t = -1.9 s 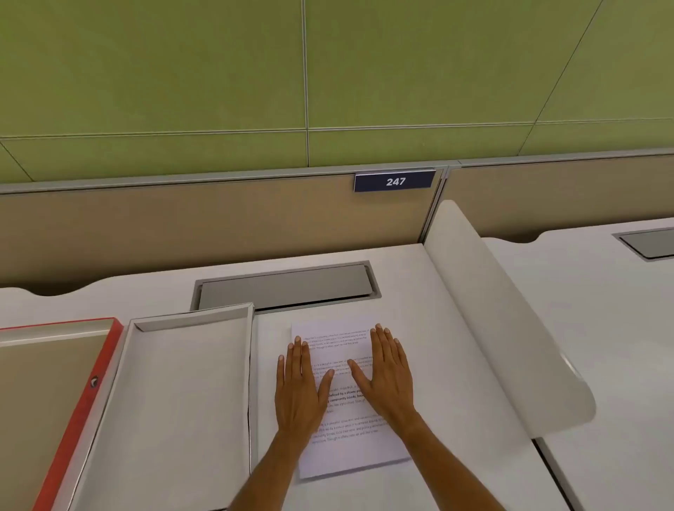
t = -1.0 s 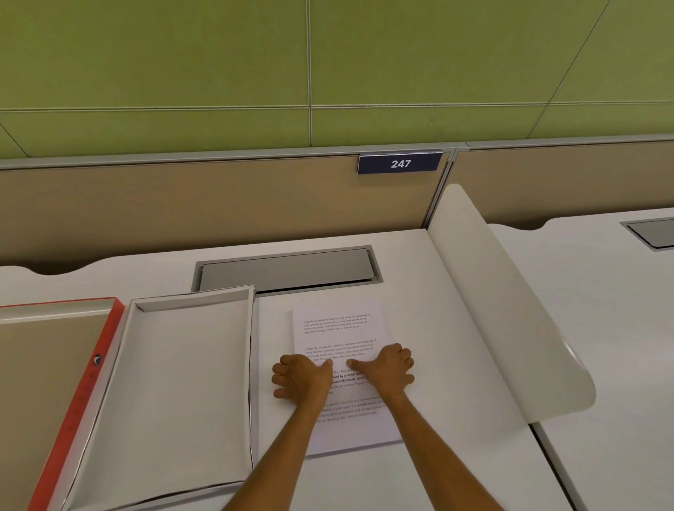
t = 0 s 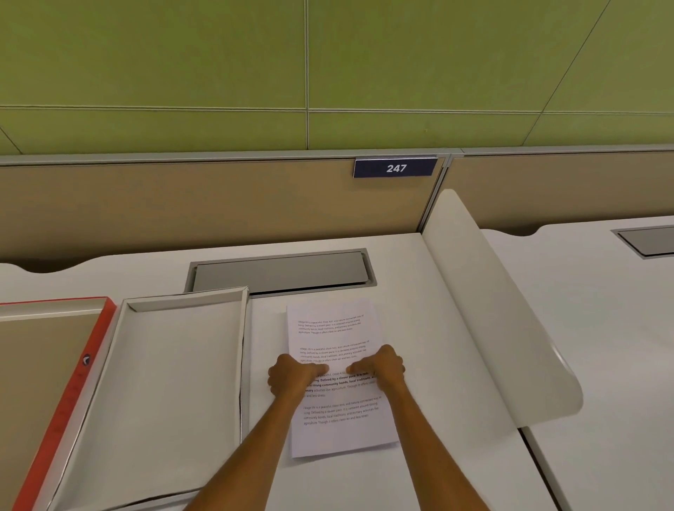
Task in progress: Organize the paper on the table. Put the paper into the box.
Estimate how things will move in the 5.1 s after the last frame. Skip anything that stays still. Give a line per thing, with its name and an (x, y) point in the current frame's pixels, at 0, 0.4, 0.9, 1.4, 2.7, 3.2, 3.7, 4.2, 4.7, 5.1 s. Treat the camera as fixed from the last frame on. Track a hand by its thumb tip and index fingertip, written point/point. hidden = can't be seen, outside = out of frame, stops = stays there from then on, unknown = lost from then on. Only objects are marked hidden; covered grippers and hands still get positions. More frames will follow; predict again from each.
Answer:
stack of printed white paper: (338, 373) (340, 367) (358, 334) (356, 346) (332, 350) (246, 371) (155, 383) (160, 381) (169, 378) (172, 379)
left hand: (328, 367)/(307, 368) (330, 364)/(308, 365) (339, 339)/(311, 326) (336, 349)/(309, 334) (313, 338)/(299, 330) (220, 360)/(213, 357) (136, 372)/(128, 364) (144, 373)/(134, 369) (150, 373)/(142, 369) (150, 375)/(142, 371)
right hand: (345, 372)/(367, 362) (350, 368)/(376, 354) (369, 338)/(396, 315) (368, 350)/(393, 324) (349, 336)/(372, 328) (269, 355)/(288, 345) (186, 361)/(194, 359) (189, 365)/(198, 364) (195, 365)/(207, 362) (199, 368)/(215, 361)

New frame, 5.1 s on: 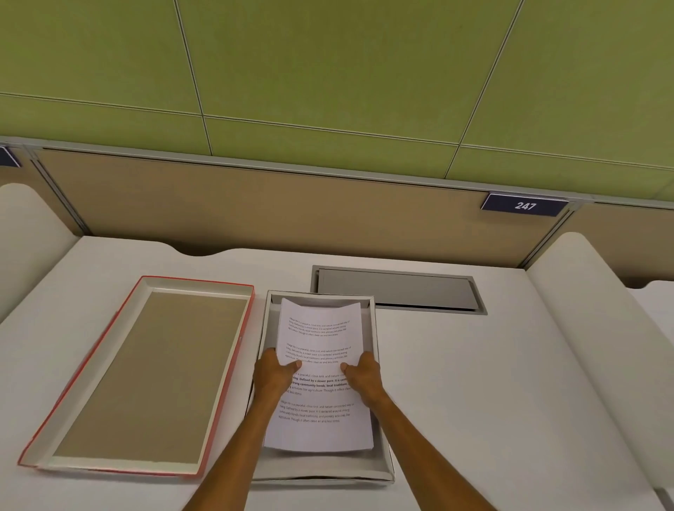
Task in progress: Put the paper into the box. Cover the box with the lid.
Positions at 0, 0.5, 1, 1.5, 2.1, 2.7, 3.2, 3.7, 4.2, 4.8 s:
left hand: (300, 363)/(289, 358) (306, 373)/(283, 358) (305, 366)/(279, 357) (309, 361)/(284, 350) (327, 425)/(320, 416) (326, 430)/(321, 426) (308, 425)/(312, 434) (126, 351)/(107, 341) (90, 393)/(72, 392) (85, 347)/(56, 334)
right hand: (342, 364)/(352, 360) (338, 376)/(352, 365) (343, 372)/(358, 365) (343, 347)/(356, 341) (321, 322)/(325, 304) (316, 323)/(319, 307) (306, 320)/(315, 296) (224, 370)/(251, 348) (215, 408)/(216, 395) (139, 329)/(167, 324)

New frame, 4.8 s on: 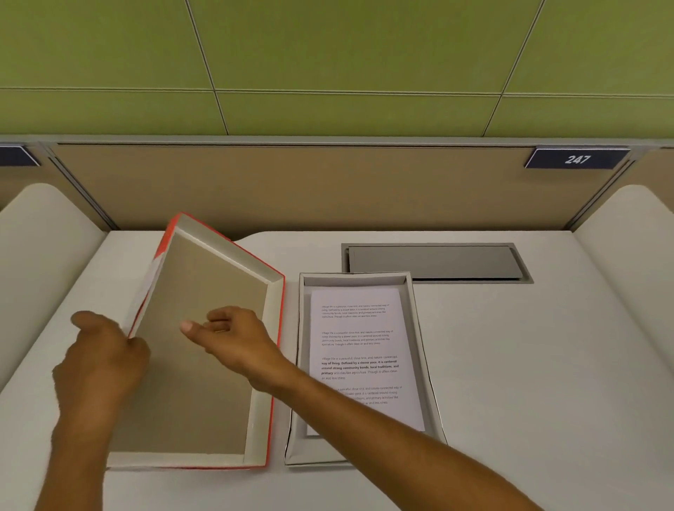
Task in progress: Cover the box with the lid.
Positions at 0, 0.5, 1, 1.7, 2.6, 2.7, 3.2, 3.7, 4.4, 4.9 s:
red-edged box lid: (200, 346) (238, 340) (261, 343) (359, 368) (365, 363) stops
left hand: (131, 345)/(101, 334) (215, 312)/(194, 298) (224, 335)/(243, 356) (289, 335)/(285, 321) (309, 331)/(296, 314) (309, 328)/(295, 314) (299, 338)/(290, 320) (344, 332)/(321, 303) (346, 339)/(321, 311) (348, 338)/(322, 309)
right hand: (182, 325)/(208, 317) (224, 304)/(232, 296) (295, 298)/(288, 286) (434, 337)/(434, 320) (434, 349)/(432, 335) (433, 348)/(431, 335) (429, 351)/(428, 338) (385, 333)/(402, 301) (381, 340)/(398, 309) (383, 339)/(400, 308)

